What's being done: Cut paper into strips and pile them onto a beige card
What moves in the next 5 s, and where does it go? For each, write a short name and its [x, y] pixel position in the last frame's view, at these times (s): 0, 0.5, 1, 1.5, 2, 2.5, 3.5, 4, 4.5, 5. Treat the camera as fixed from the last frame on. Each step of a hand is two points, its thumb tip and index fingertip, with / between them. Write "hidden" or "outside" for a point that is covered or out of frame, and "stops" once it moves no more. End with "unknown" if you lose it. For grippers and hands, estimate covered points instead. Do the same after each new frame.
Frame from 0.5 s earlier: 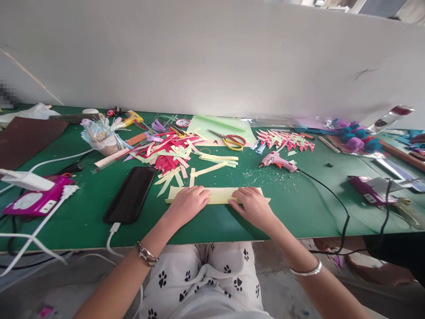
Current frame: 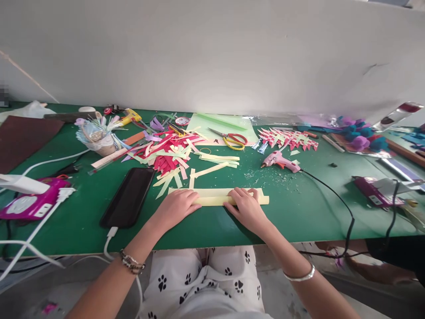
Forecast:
pale yellow paper sheet: [216, 197] [218, 197] [217, 198] [217, 198] [215, 200] [219, 203] [223, 207] stops
left hand: [200, 204]/[195, 204] [182, 199]/[189, 198] [199, 230]/[194, 203] [187, 238]/[183, 206] [181, 213]/[182, 212] [181, 241]/[185, 217] [178, 219]/[179, 226] [178, 212]/[168, 222] [177, 213]/[178, 212] [186, 247]/[186, 221]
right hand: [227, 200]/[230, 201] [247, 197]/[248, 200] [231, 208]/[223, 191] [216, 221]/[219, 196] [228, 209]/[222, 194] [214, 217]/[210, 211] [203, 215]/[209, 220] [201, 210]/[205, 218] [200, 210]/[203, 214] [200, 209]/[203, 213]

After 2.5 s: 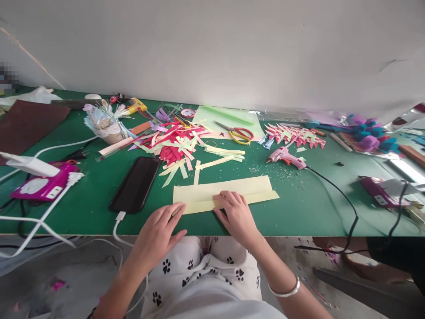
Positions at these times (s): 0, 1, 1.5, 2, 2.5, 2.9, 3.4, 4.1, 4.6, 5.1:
left hand: [186, 227]/[190, 205] [184, 207]/[184, 214] [183, 200]/[173, 209] [182, 201]/[183, 200] [191, 233]/[191, 209] [178, 226]/[178, 215] [206, 236]/[206, 210] [208, 236]/[208, 207] [193, 236]/[189, 209] [183, 237]/[184, 213]
right hand: [218, 207]/[214, 201] [208, 204]/[213, 210] [205, 200]/[209, 207] [205, 199]/[208, 203] [205, 199]/[207, 203] [207, 199]/[208, 203] [215, 205]/[219, 202] [273, 197]/[270, 194] [217, 232]/[212, 207] [190, 209]/[198, 205]

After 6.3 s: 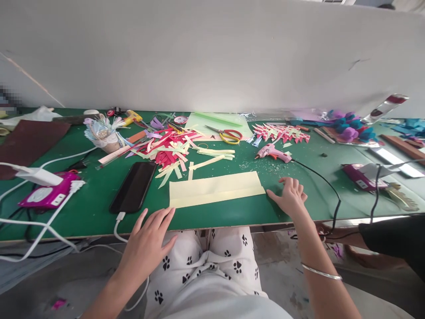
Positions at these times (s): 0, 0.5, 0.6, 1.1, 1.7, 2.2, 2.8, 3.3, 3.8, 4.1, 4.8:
left hand: [175, 232]/[176, 210] [204, 204]/[204, 196] [206, 205]/[206, 198] [202, 200]/[199, 202] [225, 197]/[219, 200] [207, 201]/[205, 204] [189, 211]/[188, 215] [184, 207]/[175, 214] [180, 210]/[174, 216] [177, 210]/[170, 216] [177, 213]/[185, 208]
right hand: [270, 189]/[278, 184] [231, 201]/[227, 192] [231, 202]/[227, 195] [243, 198]/[243, 201] [251, 195]/[256, 202] [249, 197]/[250, 196] [225, 206]/[224, 212] [222, 200]/[227, 206] [199, 206]/[203, 213] [199, 205]/[203, 211] [199, 205]/[204, 209]

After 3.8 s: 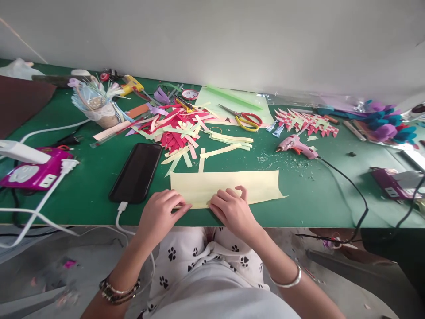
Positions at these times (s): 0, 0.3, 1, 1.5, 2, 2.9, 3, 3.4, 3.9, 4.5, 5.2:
left hand: [189, 204]/[182, 210] [186, 204]/[178, 210] [187, 209]/[195, 203] [218, 231]/[217, 207] [218, 233]/[221, 204] [223, 228]/[227, 205] [223, 229]/[229, 205] [222, 229]/[228, 204] [192, 229]/[196, 207] [184, 231]/[189, 209] [178, 229]/[189, 209]
right hand: [212, 202]/[215, 210] [212, 200]/[215, 207] [211, 200]/[216, 205] [235, 200]/[239, 207] [249, 197]/[253, 206] [261, 197]/[266, 205] [261, 197]/[266, 205] [269, 198]/[272, 204] [269, 197]/[274, 203] [188, 251]/[192, 210] [267, 221]/[269, 197]

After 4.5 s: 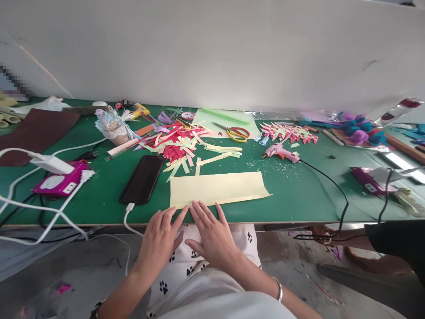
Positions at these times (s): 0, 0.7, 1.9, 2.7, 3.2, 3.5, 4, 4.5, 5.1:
pale yellow paper sheet: [218, 189] [217, 189] [225, 205] [200, 198] [209, 193] [213, 190] [202, 179] [213, 198] [210, 180]
left hand: [183, 227]/[187, 208] [177, 226]/[187, 207] [228, 189]/[219, 195] [197, 182]/[197, 187] [203, 174]/[195, 187] [165, 179]/[156, 196] [109, 160]/[120, 164] [214, 140]/[199, 106] [192, 127]/[191, 118]
right hand: [185, 241]/[190, 207] [257, 217]/[257, 195] [242, 187]/[239, 194] [239, 179]/[238, 183] [230, 178]/[237, 187] [251, 178]/[258, 187] [260, 168]/[256, 177] [233, 158]/[223, 162] [222, 143]/[217, 139]

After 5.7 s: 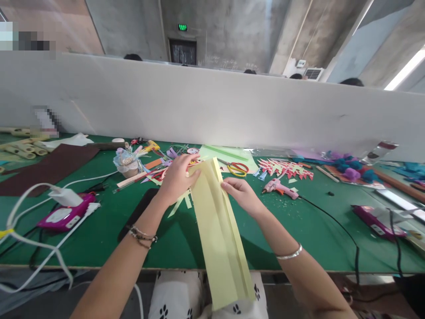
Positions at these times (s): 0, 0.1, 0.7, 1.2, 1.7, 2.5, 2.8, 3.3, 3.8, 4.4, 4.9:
pale yellow paper sheet: [218, 226] [215, 223] [216, 225] [214, 216] [220, 210] [222, 209] [223, 206] [223, 206] [219, 194] [221, 195] [214, 181]
left hand: [202, 169]/[203, 159] [206, 168]/[207, 163] [212, 169]/[210, 170] [217, 154]/[214, 163] [224, 151]/[222, 159] [221, 151]/[220, 158] [215, 146]/[214, 153] [216, 147]/[213, 155] [205, 140]/[203, 148] [205, 140]/[203, 148] [195, 136]/[194, 145]
right hand: [220, 183]/[223, 193] [220, 184]/[223, 195] [218, 168]/[221, 171] [219, 156]/[223, 164] [224, 153]/[230, 163] [221, 153]/[227, 166] [222, 155]/[224, 166] [220, 159]/[226, 170] [219, 159]/[221, 170] [217, 159]/[226, 171] [213, 163]/[224, 173]

